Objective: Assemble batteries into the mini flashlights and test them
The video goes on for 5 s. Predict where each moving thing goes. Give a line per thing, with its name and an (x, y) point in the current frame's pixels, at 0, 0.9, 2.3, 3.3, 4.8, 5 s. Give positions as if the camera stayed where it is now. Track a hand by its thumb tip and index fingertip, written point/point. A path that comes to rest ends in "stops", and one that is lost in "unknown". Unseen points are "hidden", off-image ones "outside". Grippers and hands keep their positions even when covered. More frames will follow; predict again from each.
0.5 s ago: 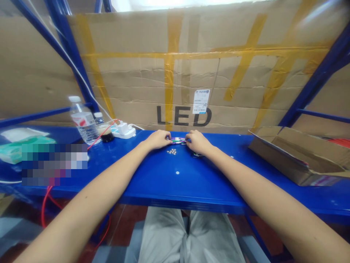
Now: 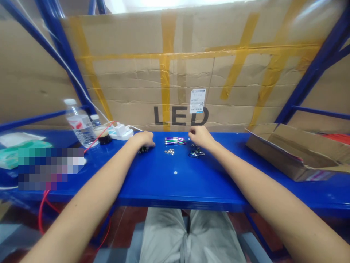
mini metallic flashlight body: (173, 139) (174, 139) (173, 140) (179, 138) (180, 134) (181, 134)
left hand: (154, 146)/(150, 143) (166, 149)/(166, 149) (162, 153)/(164, 149) (176, 139)/(179, 138) (179, 138)/(181, 138) (179, 136)/(181, 136)
right hand: (192, 133)/(189, 136) (181, 140)/(183, 141) (179, 147)/(179, 148) (179, 142)/(176, 143) (183, 137)/(180, 139) (183, 137)/(179, 138)

